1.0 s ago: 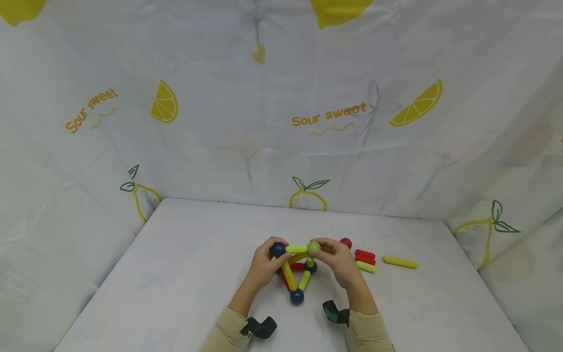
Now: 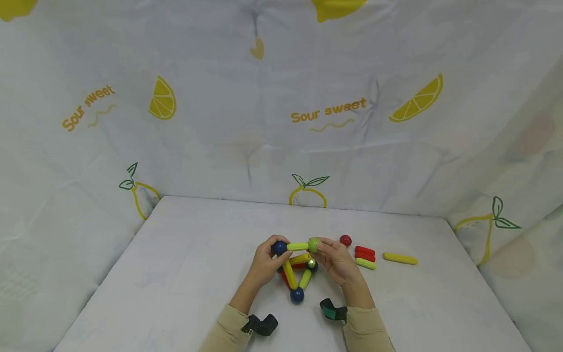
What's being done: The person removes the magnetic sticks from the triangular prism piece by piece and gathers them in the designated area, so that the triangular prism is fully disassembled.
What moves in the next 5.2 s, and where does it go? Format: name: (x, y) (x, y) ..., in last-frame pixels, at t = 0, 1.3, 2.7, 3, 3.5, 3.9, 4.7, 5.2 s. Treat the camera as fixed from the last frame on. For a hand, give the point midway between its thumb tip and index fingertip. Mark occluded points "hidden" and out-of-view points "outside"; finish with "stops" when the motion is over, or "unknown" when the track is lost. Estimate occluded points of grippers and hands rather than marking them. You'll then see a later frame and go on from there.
green magnetic ball: (314, 244) (324, 238) stops
short lime-green magnetic stick: (311, 263) (311, 263) (311, 263) (311, 263) (307, 260) (310, 257) (318, 255) (319, 254)
right hand: (320, 242) (329, 237) (320, 250) (314, 257) (310, 261) (316, 257) (330, 250) (333, 249)

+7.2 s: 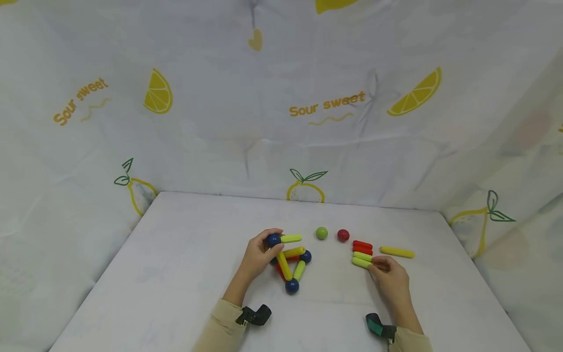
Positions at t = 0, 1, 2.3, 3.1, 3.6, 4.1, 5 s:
short lime-green magnetic stick: (291, 238) (291, 238) (291, 239) (328, 245) (361, 259) (362, 267) (362, 269)
right hand: (379, 265) (354, 250) (302, 239) (339, 246) (374, 260) (376, 268) (381, 267)

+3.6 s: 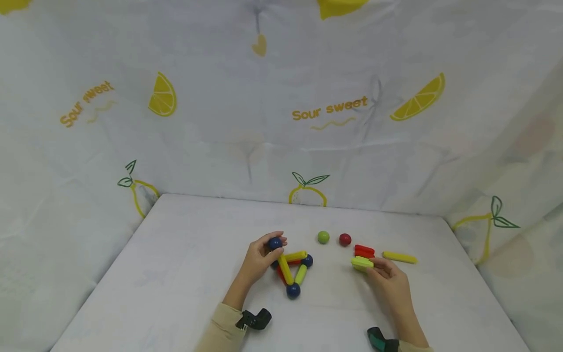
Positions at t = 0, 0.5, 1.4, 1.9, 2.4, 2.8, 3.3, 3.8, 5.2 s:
short lime-green magnetic stick: (362, 263) (364, 272) stops
long yellow magnetic stick: (295, 256) (295, 256) (295, 256) (295, 256) (295, 256) (295, 257) (299, 252) (354, 249) (400, 263)
right hand: (376, 264) (378, 273) (383, 271) (354, 260) (311, 255) (305, 257) (314, 253) (370, 250) (426, 268)

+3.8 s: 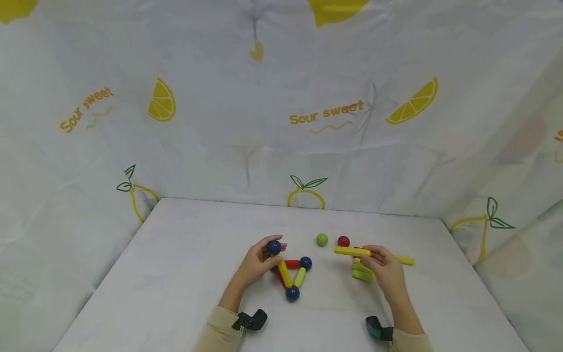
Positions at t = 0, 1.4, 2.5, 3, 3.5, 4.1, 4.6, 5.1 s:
long yellow magnetic stick: (352, 251) (398, 265) stops
blue magnetic ball: (305, 263) (305, 263) (305, 263) (307, 263) (308, 263) (307, 264) (314, 261) (330, 253)
left hand: (289, 249) (289, 249) (291, 252) (293, 259) stops
right hand: (368, 252) (424, 270) (345, 252) (312, 263) (311, 265) (312, 265) (319, 260) (335, 252)

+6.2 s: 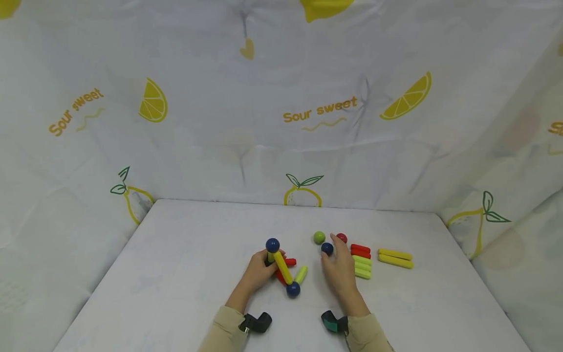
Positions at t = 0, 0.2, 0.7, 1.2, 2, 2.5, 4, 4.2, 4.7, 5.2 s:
blue magnetic ball: (273, 245) (273, 245) (272, 244) (274, 244) (274, 243) (299, 234) (304, 244) stops
right hand: (332, 244) (320, 244) (278, 244) (279, 244) (279, 243) (304, 234) (308, 243) (308, 241) (300, 243) (283, 251)

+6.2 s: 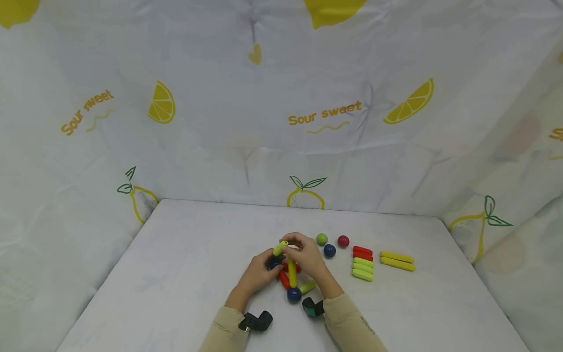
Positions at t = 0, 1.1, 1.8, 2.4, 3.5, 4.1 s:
short lime-green magnetic stick: (281, 247) (354, 264) (362, 278) (364, 280) hidden (365, 282)
right hand: (288, 246) (366, 264) (373, 276) (379, 283) (352, 269) (309, 257)

